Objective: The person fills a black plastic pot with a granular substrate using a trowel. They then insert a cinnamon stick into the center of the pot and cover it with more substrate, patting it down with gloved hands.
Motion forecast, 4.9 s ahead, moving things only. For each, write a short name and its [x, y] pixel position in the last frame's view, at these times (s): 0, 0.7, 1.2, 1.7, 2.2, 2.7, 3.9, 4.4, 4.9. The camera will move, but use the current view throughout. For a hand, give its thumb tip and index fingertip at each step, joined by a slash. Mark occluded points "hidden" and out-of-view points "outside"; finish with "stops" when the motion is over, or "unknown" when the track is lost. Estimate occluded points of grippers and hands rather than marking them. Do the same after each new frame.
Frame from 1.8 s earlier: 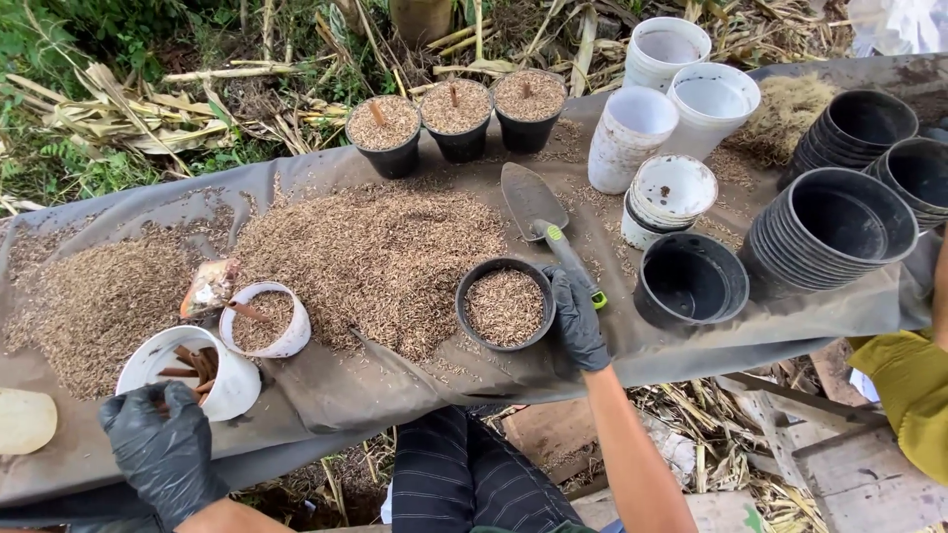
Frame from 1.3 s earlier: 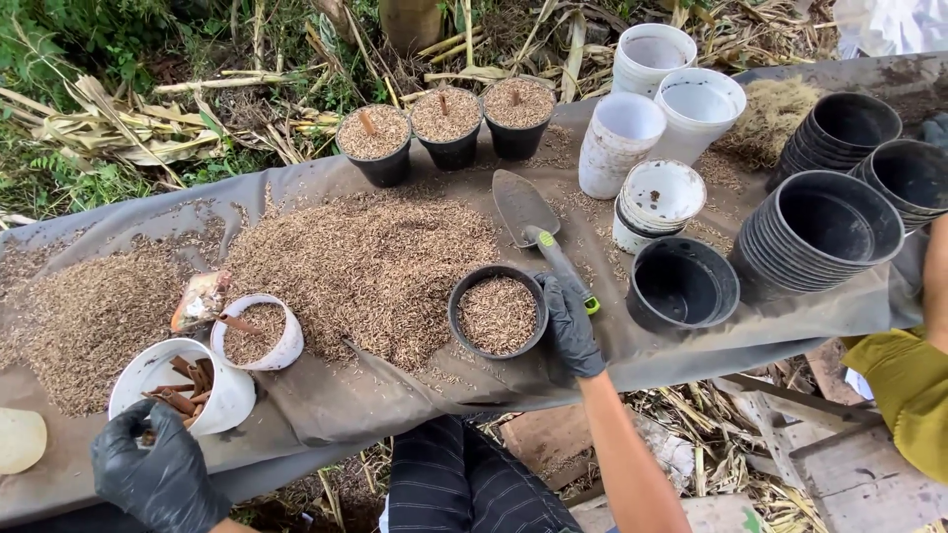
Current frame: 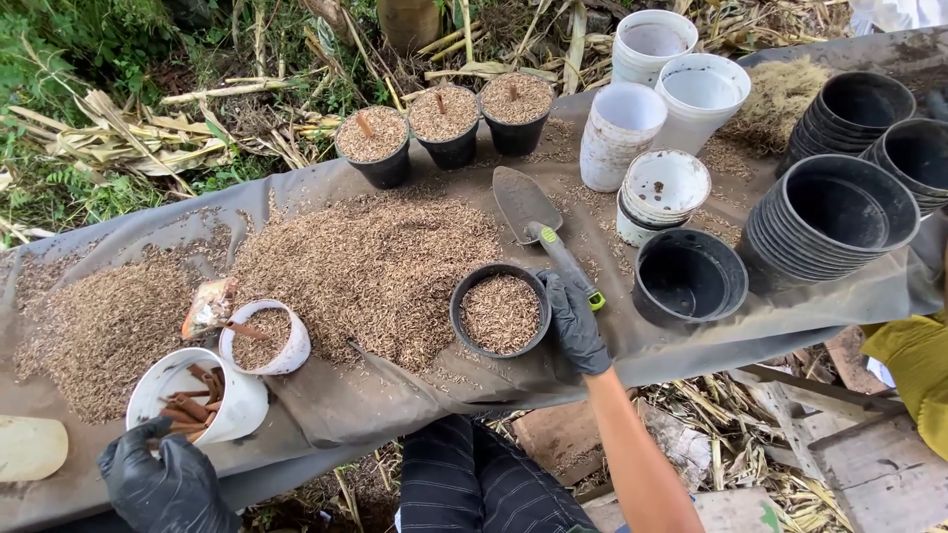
long cinnamon stick: hidden hidden [257, 373] [137, 435] [195, 426] [182, 429] [168, 434] [169, 434] [170, 412]
left hand: [167, 448]/[163, 419] [151, 432]/[150, 418] [196, 373]/[179, 383] [60, 452]/[71, 444] [133, 428]/[133, 406] [158, 438]/[153, 424] [139, 447]/[150, 426] [154, 456]/[167, 430] [143, 428]/[156, 406]
right hand: [554, 286]/[542, 272] [554, 290]/[543, 275] [558, 289]/[548, 276] [560, 289]/[545, 293] [565, 291]/[550, 296] [557, 287]/[535, 277] stops

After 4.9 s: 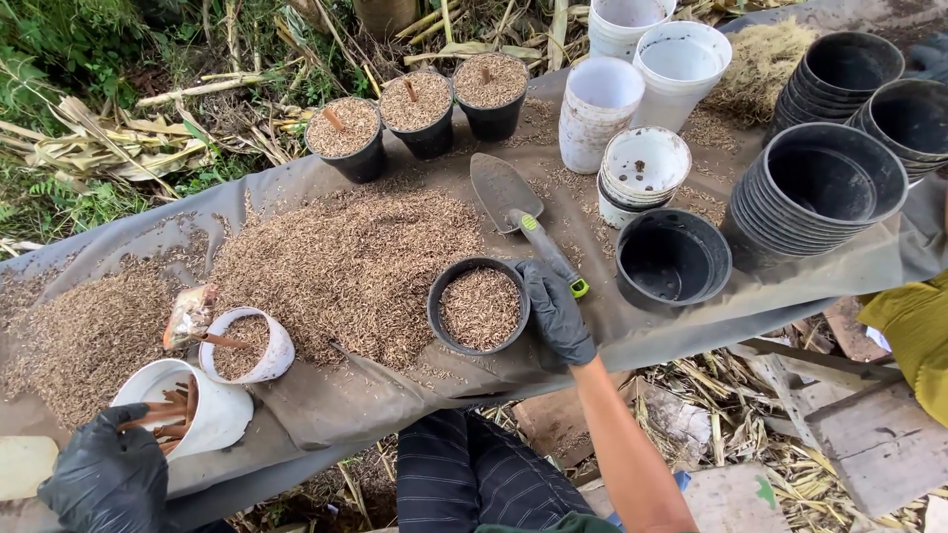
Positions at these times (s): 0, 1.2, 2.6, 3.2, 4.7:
left hand: [126, 434]/[139, 411] [223, 429]/[182, 426] [217, 420]/[191, 414] [211, 419]/[183, 422] [199, 410]/[181, 420]

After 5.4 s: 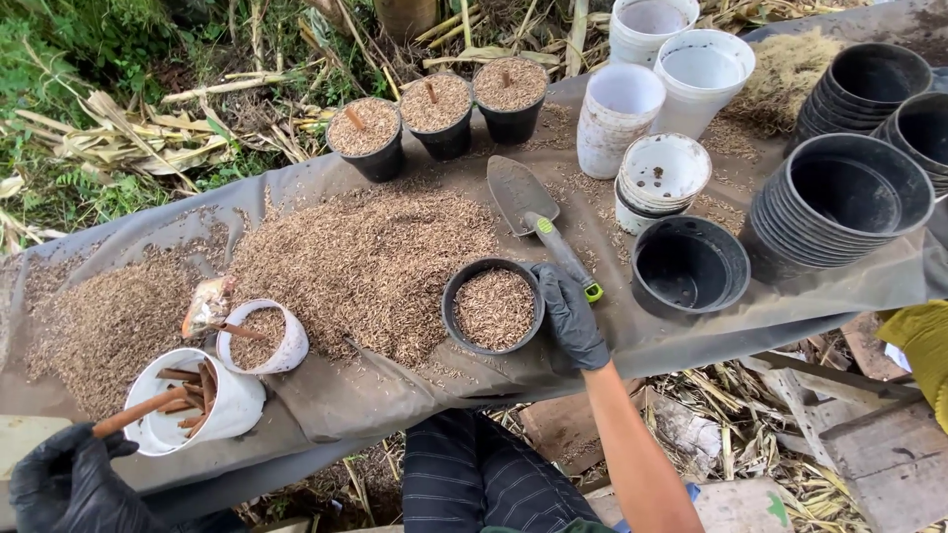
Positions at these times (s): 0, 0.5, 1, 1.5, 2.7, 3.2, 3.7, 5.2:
cinnamon stick: [141, 410] [188, 415] [189, 410] [170, 404] [468, 313] [471, 304] [474, 296] [460, 297]
left hand: [87, 425]/[79, 432] [181, 418]/[192, 410] [219, 406]/[213, 395] [128, 408]/[127, 391] [454, 297]/[449, 287] [459, 284]/[458, 277] [466, 283]/[464, 277] [445, 286]/[442, 282]
right hand: [545, 278]/[528, 266] [545, 281]/[528, 266] [546, 282]/[532, 266] [546, 281]/[532, 266] [453, 326]/[454, 302] [471, 307]/[460, 292] [483, 300]/[474, 292] [547, 272]/[542, 255]

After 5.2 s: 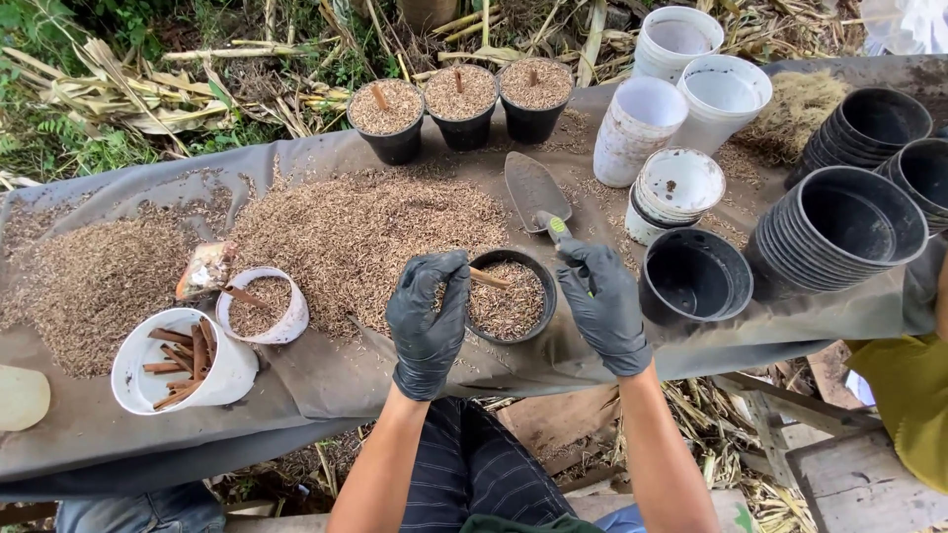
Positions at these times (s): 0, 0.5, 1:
left hand: [469, 265]/[468, 260] [507, 278]/[513, 258] [512, 300]/[524, 272]
right hand: [563, 264]/[561, 246] [575, 299]/[574, 283] [666, 414]/[651, 397]

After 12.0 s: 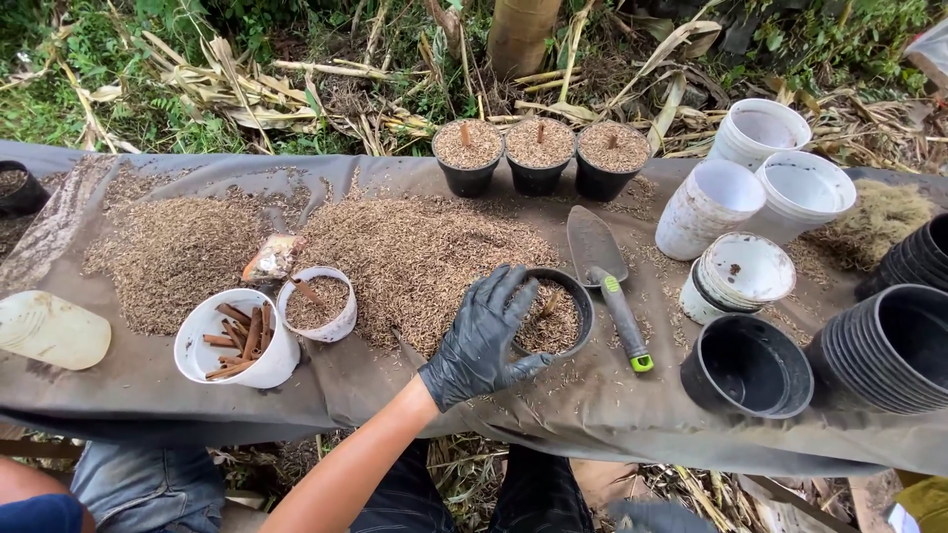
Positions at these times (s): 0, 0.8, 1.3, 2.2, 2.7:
left hand: [543, 355]/[532, 280] [540, 316]/[528, 270] [531, 320]/[540, 284] [548, 360]/[553, 309] [551, 384]/[550, 314]
right hand: [615, 515]/[606, 496] [586, 317]/[589, 275] [590, 321]/[583, 277] [556, 360]/[548, 309] [551, 388]/[563, 337]

